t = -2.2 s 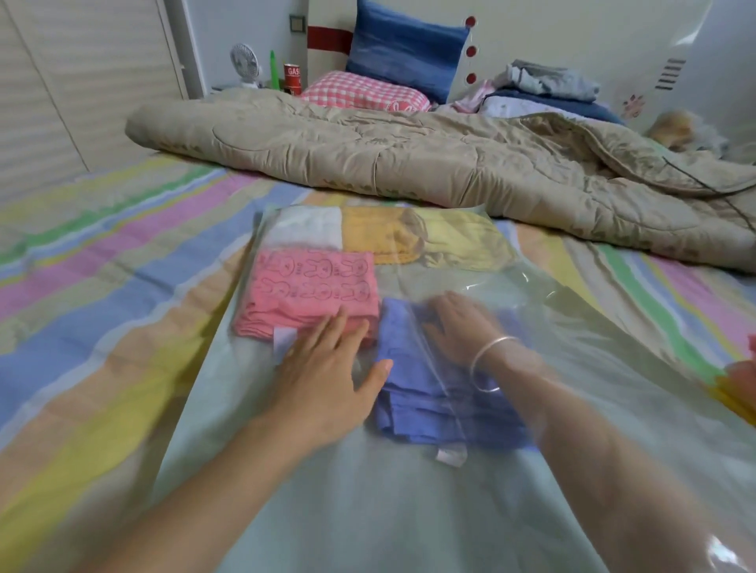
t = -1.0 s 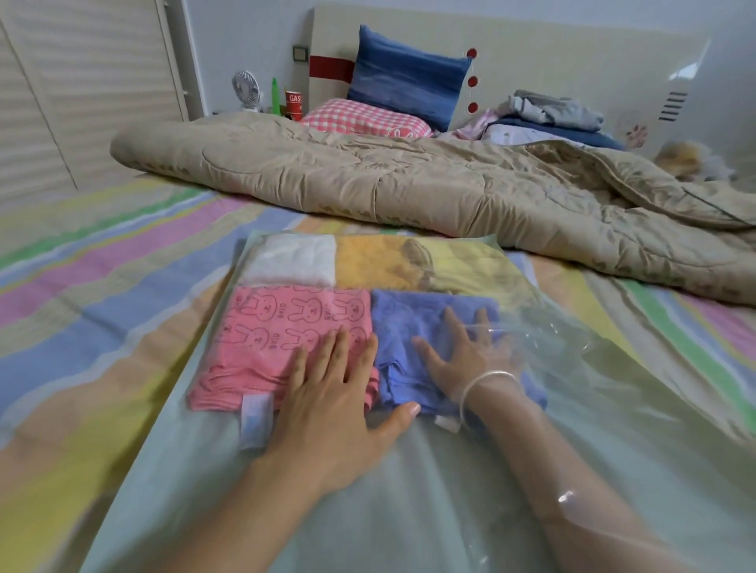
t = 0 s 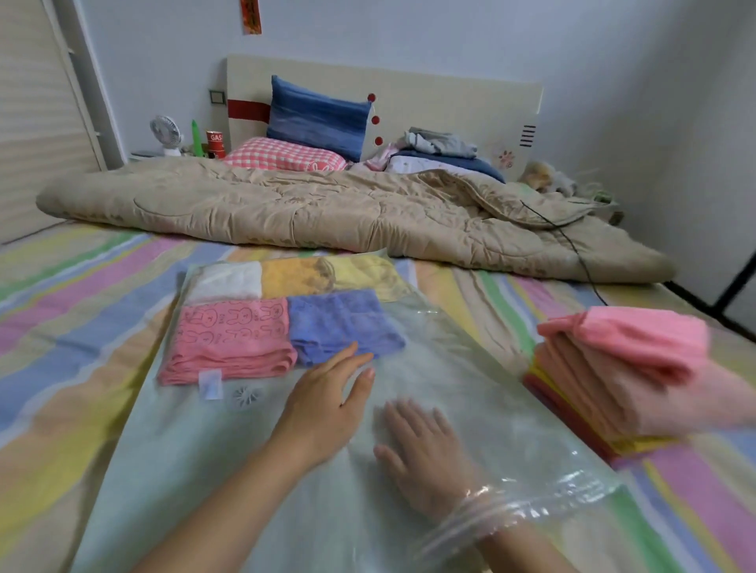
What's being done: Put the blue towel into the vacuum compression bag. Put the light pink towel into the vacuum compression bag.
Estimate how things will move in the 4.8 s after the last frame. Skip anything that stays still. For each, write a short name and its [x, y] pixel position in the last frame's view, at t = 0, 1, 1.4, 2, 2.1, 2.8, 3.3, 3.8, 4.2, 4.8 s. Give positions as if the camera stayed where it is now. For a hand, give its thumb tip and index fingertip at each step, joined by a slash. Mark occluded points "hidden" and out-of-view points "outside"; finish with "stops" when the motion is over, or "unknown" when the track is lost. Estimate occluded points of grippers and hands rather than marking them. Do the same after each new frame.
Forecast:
bright coral pink towel: [632, 337] [649, 337] [587, 316] [354, 495] [343, 498] [323, 502] [348, 505] [393, 545] outside outside
left hand: [371, 373]/[375, 352] [434, 471]/[463, 462] [386, 441]/[410, 435] [190, 455]/[209, 452] [209, 464]/[224, 462] [299, 485]/[292, 485] [316, 470]/[314, 469] [329, 494]/[339, 483] outside [348, 559]/[348, 555]
right hand: [379, 426]/[387, 438] [647, 341]/[730, 344] [602, 305]/[594, 282] [433, 507]/[404, 445] [408, 507]/[392, 444] [351, 436]/[362, 477] [397, 479]/[400, 442] [419, 520]/[404, 525] [467, 537]/[480, 548] [521, 548]/[538, 559]

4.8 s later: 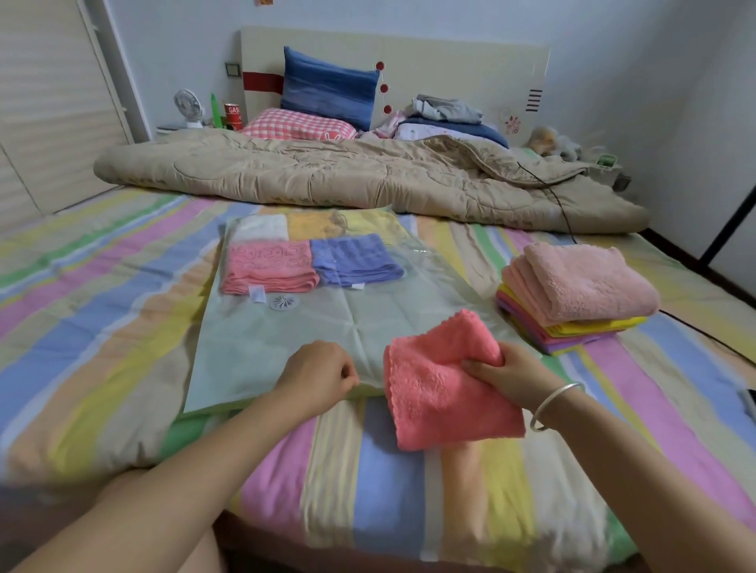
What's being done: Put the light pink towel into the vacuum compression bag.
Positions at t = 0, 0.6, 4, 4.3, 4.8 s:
clear vacuum compression bag: [333, 301] [337, 300] [356, 302] stops
bright coral pink towel: [449, 384] [401, 411] [273, 245] [272, 247] [262, 252]
left hand: [354, 375]/[354, 376] [348, 345]/[349, 351] [235, 253]/[237, 259] [237, 260]/[237, 259] [235, 252]/[237, 258]
right hand: [459, 360]/[467, 360] [410, 368]/[406, 364] [259, 268]/[253, 243] [260, 267]/[255, 249] [261, 263]/[251, 259]

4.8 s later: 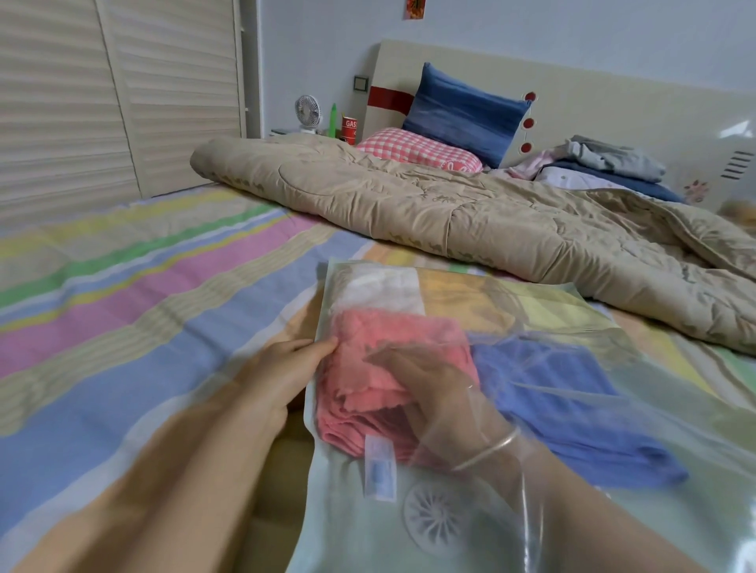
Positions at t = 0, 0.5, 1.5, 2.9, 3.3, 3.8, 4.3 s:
clear vacuum compression bag: [526, 473] [525, 472] [516, 515] [516, 515] [516, 515] [551, 547] [603, 570]
bright coral pink towel: [396, 357] [381, 362] [405, 362] stops
left hand: [341, 336]/[342, 344] [339, 340]/[338, 348] outside unknown
right hand: [390, 381]/[369, 361] [385, 376]/[395, 331] unknown

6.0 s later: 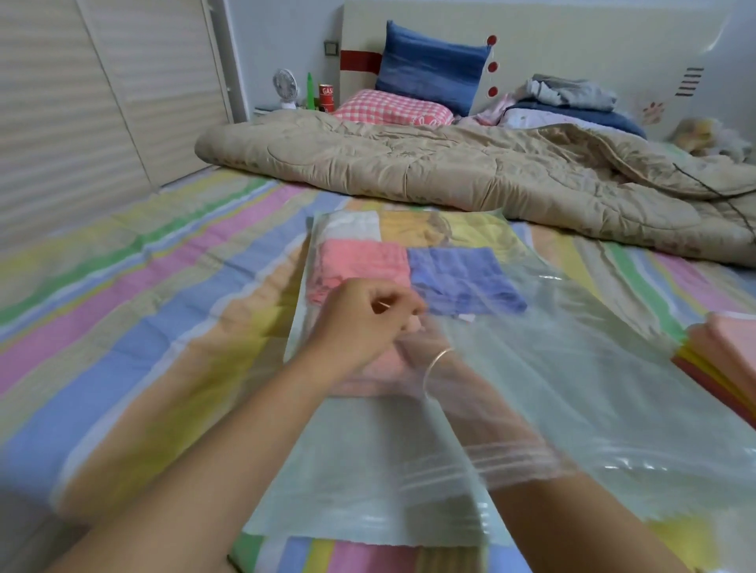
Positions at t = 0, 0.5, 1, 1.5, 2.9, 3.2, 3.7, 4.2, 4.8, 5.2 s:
clear vacuum compression bag: [455, 343] [444, 343] [445, 346] [445, 346] [461, 353] [456, 349] [453, 347] [462, 350] [474, 367] [463, 366]
light pink towel with white trim: [735, 343] [735, 343] [735, 343] [735, 343] [745, 349] outside [738, 340] [734, 345] [630, 413] [501, 481]
left hand: [415, 296]/[422, 307] [291, 338]/[291, 364] [289, 333]/[284, 312] [402, 367]/[396, 326] [585, 482]/[595, 478] [581, 473]/[584, 471] [566, 456]/[569, 463] [579, 488]/[574, 457] [546, 468]/[540, 487] [547, 414]/[546, 426]

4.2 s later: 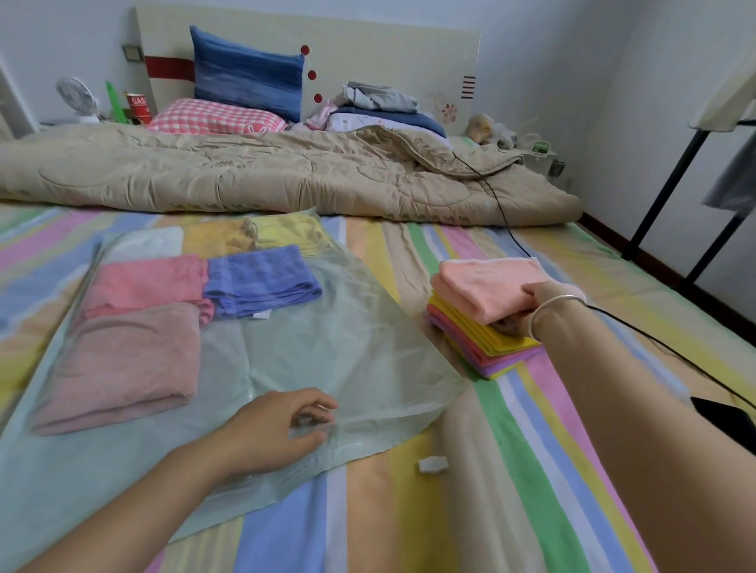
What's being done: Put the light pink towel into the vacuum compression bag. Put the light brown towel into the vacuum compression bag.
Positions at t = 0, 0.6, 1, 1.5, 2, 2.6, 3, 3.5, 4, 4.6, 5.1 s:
clear vacuum compression bag: [230, 345] [220, 356] [216, 357] [212, 354] [220, 351] [246, 338] [235, 345] stops
light pink towel with white trim: [494, 286] [394, 378] [312, 477] [314, 449] [300, 394] [260, 344] [266, 347] [251, 347] stops
light brown towel: [508, 326] [508, 326] [508, 326] [508, 326] [508, 326] [508, 326] [508, 326] [508, 326] [508, 326] [508, 326] [504, 292]
left hand: [326, 435]/[336, 410] [280, 428]/[274, 446] [275, 381]/[280, 392] [277, 361]/[283, 360] [223, 364]/[241, 375] [52, 372]/[80, 368] [74, 359]/[83, 348] [160, 357]/[159, 321] [316, 358]/[329, 349] [365, 377]/[378, 376] [372, 378]/[383, 384]
right hand: [529, 286]/[525, 290] [415, 368]/[400, 362] [347, 458]/[340, 444] [332, 407]/[337, 394] [301, 360]/[313, 351] [281, 322]/[282, 316] [262, 319]/[286, 295] [230, 370]/[238, 370] [334, 449]/[323, 442] [522, 336]/[504, 336] [514, 296]/[499, 330]

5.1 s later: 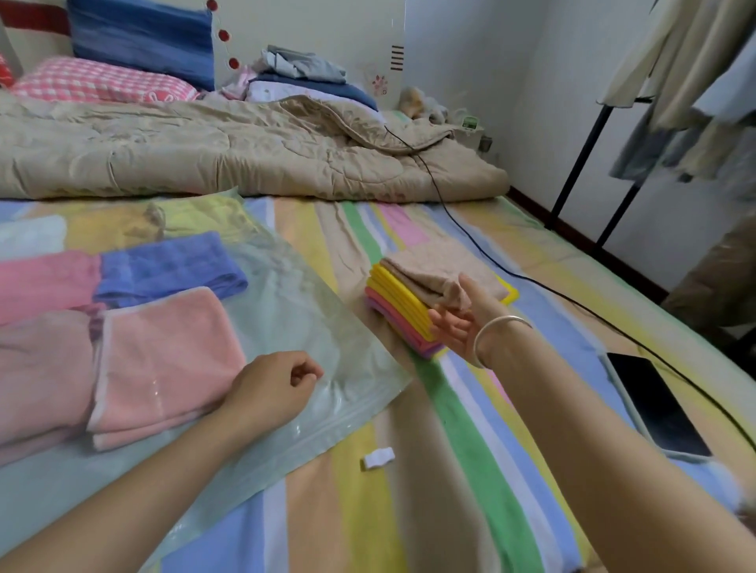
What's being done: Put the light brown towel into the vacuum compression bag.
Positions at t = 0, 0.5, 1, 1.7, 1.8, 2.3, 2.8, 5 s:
clear vacuum compression bag: [142, 352] [142, 352] [142, 352] [142, 352] [142, 365] [147, 361] [148, 360] [187, 344]
light brown towel: [442, 269] [405, 233] [329, 419] [339, 408] [351, 404] [377, 413] [390, 417] [205, 297]
left hand: [310, 375]/[322, 380] [280, 371]/[299, 374] [199, 422]/[212, 426] [212, 487]/[223, 472] [224, 496]/[232, 465] [204, 451]/[200, 472] [220, 450]/[188, 463] outside/[21, 290]
right hand: [450, 275]/[438, 309] [419, 219]/[411, 230] [337, 439]/[345, 441] [335, 422]/[345, 410] [354, 425]/[353, 411] [390, 436]/[386, 432] [408, 447]/[397, 438] [176, 266]/[173, 262]

